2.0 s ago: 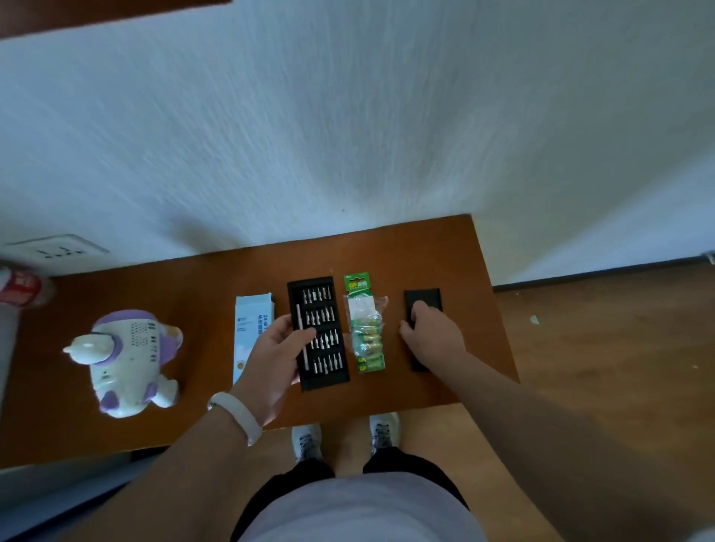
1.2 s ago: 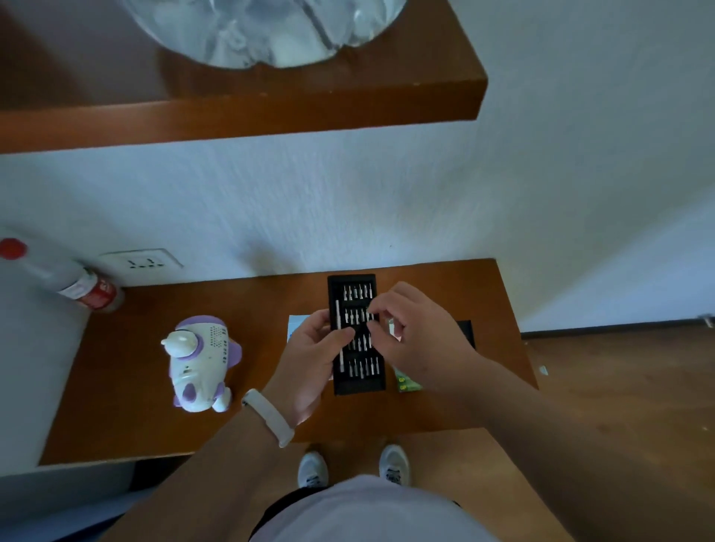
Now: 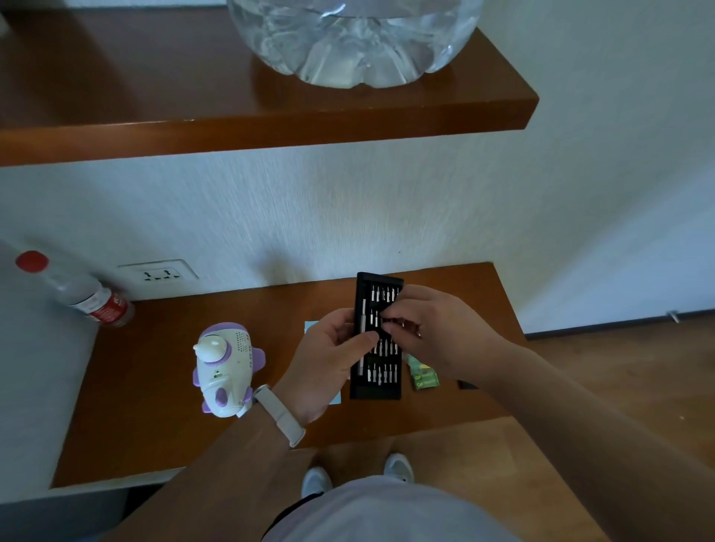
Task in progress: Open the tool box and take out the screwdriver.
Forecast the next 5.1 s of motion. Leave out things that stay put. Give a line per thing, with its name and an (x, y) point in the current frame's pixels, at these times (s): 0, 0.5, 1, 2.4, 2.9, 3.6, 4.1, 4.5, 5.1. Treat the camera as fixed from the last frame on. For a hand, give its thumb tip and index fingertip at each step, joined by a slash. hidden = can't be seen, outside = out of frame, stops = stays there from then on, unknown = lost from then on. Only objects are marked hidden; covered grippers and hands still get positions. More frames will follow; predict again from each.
black screwdriver bit tray: (378, 336) (384, 341) (388, 349) (390, 353) (390, 350) (392, 347) (388, 344) (388, 346) (395, 357)
silver screwdriver: (362, 335) (368, 340) (373, 346) (376, 348) (376, 346) (378, 342) (374, 339) (375, 343) (380, 354)
left hand: (372, 334)/(378, 317) (379, 337)/(385, 321) (385, 344)/(391, 329) (388, 349)/(393, 332) (388, 345)/(397, 331) (390, 340)/(397, 328) (384, 338)/(392, 324) (383, 341)/(391, 328) (390, 352)/(397, 339)
right hand: (385, 326)/(380, 320) (392, 324)/(394, 329) (396, 335)/(398, 334) (399, 336)/(397, 336) (397, 337)/(397, 335) (404, 332)/(400, 334) (401, 324)/(395, 327) (402, 332)/(402, 339) (414, 338)/(414, 343)

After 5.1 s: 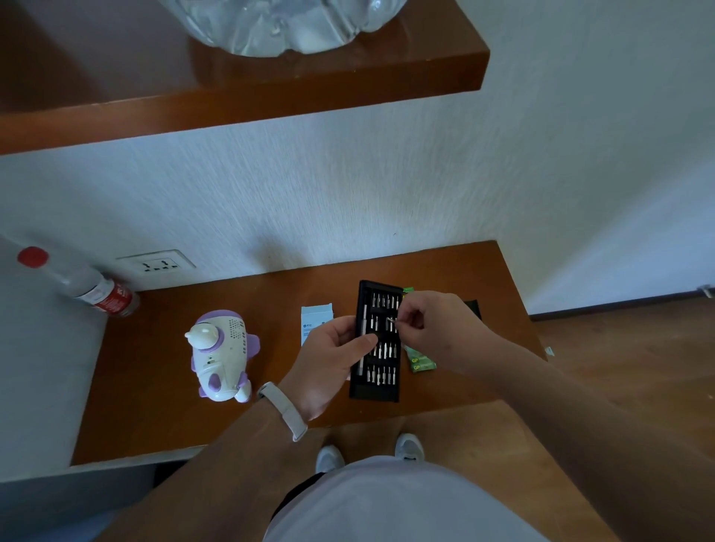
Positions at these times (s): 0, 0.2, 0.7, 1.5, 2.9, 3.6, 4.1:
black screwdriver bit tray: (378, 341) (380, 341) (384, 339) (376, 325) (402, 311) (400, 301) (392, 294)
silver screwdriver: (362, 339) (364, 338) (367, 337) (359, 326) (387, 322) (386, 316) hidden
left hand: (372, 336)/(380, 323) (374, 337)/(380, 322) (376, 337)/(383, 323) (365, 322)/(374, 306) (397, 339)/(382, 275) (376, 286)/(370, 275) (395, 306)/(410, 300)
right hand: (398, 322)/(397, 327) (399, 322)/(397, 328) (394, 319)/(397, 326) (408, 309)/(389, 314) (410, 289)/(400, 302) (407, 283)/(402, 293) (394, 303)/(407, 304)

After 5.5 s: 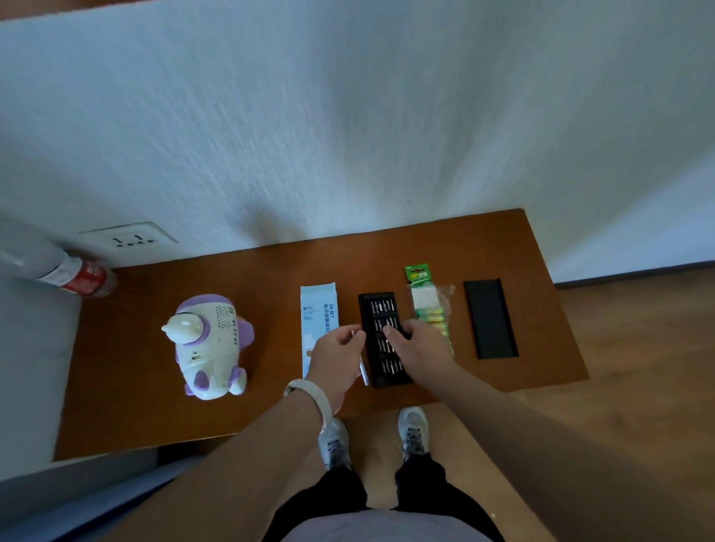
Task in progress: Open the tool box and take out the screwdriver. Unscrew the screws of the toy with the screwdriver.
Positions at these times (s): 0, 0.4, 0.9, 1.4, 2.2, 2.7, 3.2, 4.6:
silver screwdriver: (362, 368) (368, 367) (361, 350) (366, 313) (378, 256) (373, 263) (396, 281) (170, 370)
small metal screwdriver bit: hidden hidden hidden (414, 293) (397, 246) (389, 253) (414, 268) (127, 361)
left hand: (360, 332)/(372, 328) (360, 328)/(369, 327) (353, 316)/(359, 311) (370, 279)/(371, 275) (402, 257)/(410, 249) (391, 266)/(403, 258) (416, 284)/(421, 276) (142, 361)/(161, 357)
right hand: (387, 325)/(391, 342) (384, 325)/(393, 334) (408, 321)/(403, 340) (413, 293)/(419, 278) (404, 236)/(397, 234) (400, 250)/(386, 250) (420, 271)/(409, 271) (184, 378)/(194, 394)

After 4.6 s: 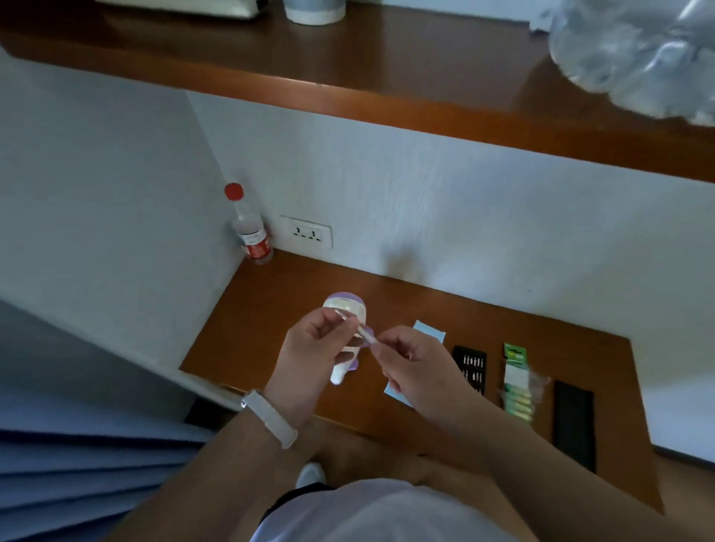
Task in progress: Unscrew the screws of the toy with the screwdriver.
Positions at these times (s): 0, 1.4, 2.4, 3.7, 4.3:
silver screwdriver: (364, 333) (344, 329) (271, 290) (216, 288) (235, 280)
small metal screwdriver bit: (341, 314) (325, 319) (238, 266) (156, 268) (182, 262)
white and purple toy airplane: (345, 333) (337, 330) (234, 274) (97, 238) (109, 228)
left hand: (351, 319)/(359, 322) (335, 331)/(342, 324) (244, 278)/(248, 257) (158, 269)/(129, 219) (156, 258)/(154, 206)
right hand: (373, 342)/(371, 357) (354, 330)/(346, 337) (277, 300)/(273, 309) (202, 303)/(232, 300) (192, 276)/(267, 304)

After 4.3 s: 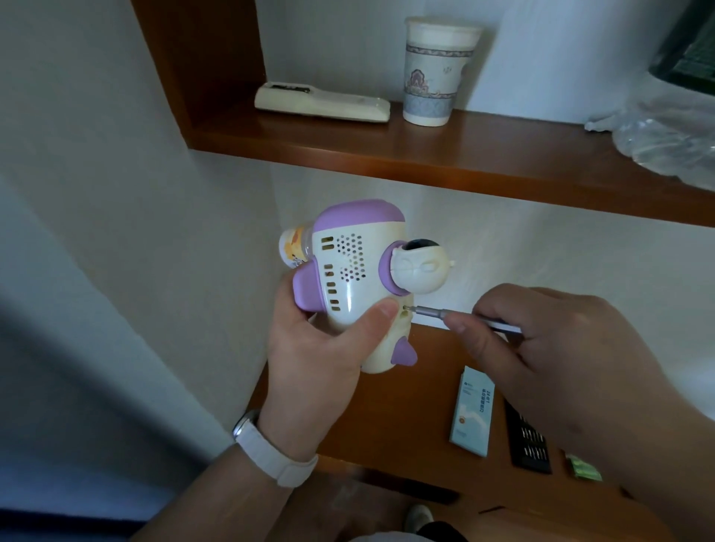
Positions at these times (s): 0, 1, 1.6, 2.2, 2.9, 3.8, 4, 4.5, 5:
silver screwdriver: (467, 320) (490, 328) (466, 323) (455, 321) (426, 324) (433, 313) (435, 312) (444, 307) (452, 315)
small metal screwdriver bit: (409, 308) (428, 319) (408, 316) (397, 312) (371, 316) (380, 308) (385, 305) (394, 300) (402, 308)
white and purple toy airplane: (361, 283) (378, 292) (361, 292) (351, 288) (328, 293) (339, 287) (345, 283) (353, 279) (360, 288)
left hand: (389, 306)/(337, 265) (414, 320)/(355, 269) (395, 317)/(339, 269) (381, 310)/(334, 266) (358, 316)/(311, 274) (367, 306)/(318, 265) (372, 303)/(327, 262) (382, 297)/(334, 258) (389, 308)/(345, 266)
right hand: (456, 317)/(475, 340) (472, 323)/(501, 342) (447, 321)/(469, 330) (436, 326)/(461, 336) (404, 321)/(433, 338) (414, 312)/(449, 327) (419, 294)/(456, 341) (431, 298)/(460, 332) (434, 306)/(457, 325)

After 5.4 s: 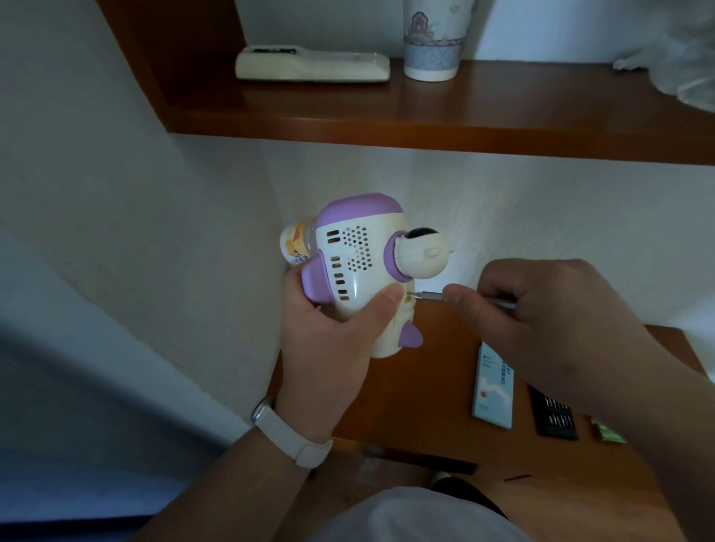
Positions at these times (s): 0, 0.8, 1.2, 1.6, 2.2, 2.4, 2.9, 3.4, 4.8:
silver screwdriver: (467, 300) (453, 304) (449, 316) (460, 321) (466, 322) (470, 326) (488, 351) (493, 371) (445, 374)
small metal screwdriver bit: (412, 295) (399, 300) (394, 311) (407, 314) (416, 317) (419, 318) (458, 329) (476, 353) (443, 361)
white and purple toy airplane: (362, 274) (351, 278) (347, 292) (361, 296) (369, 298) (373, 300) (419, 313) (442, 338) (397, 359)
left hand: (397, 292)/(345, 254) (383, 298)/(330, 255) (380, 311)/(332, 271) (392, 314)/(346, 272) (401, 318)/(356, 278) (405, 317)/(359, 276) (441, 326)/(404, 291) (453, 340)/(434, 323) (399, 358)/(397, 350)
right hand: (453, 293)/(491, 328) (436, 295)/(459, 318) (425, 314)/(465, 336) (437, 319)/(467, 337) (445, 326)/(467, 329) (449, 324)/(465, 341) (486, 353)/(494, 371) (490, 375)/(497, 385) (439, 375)/(449, 387)

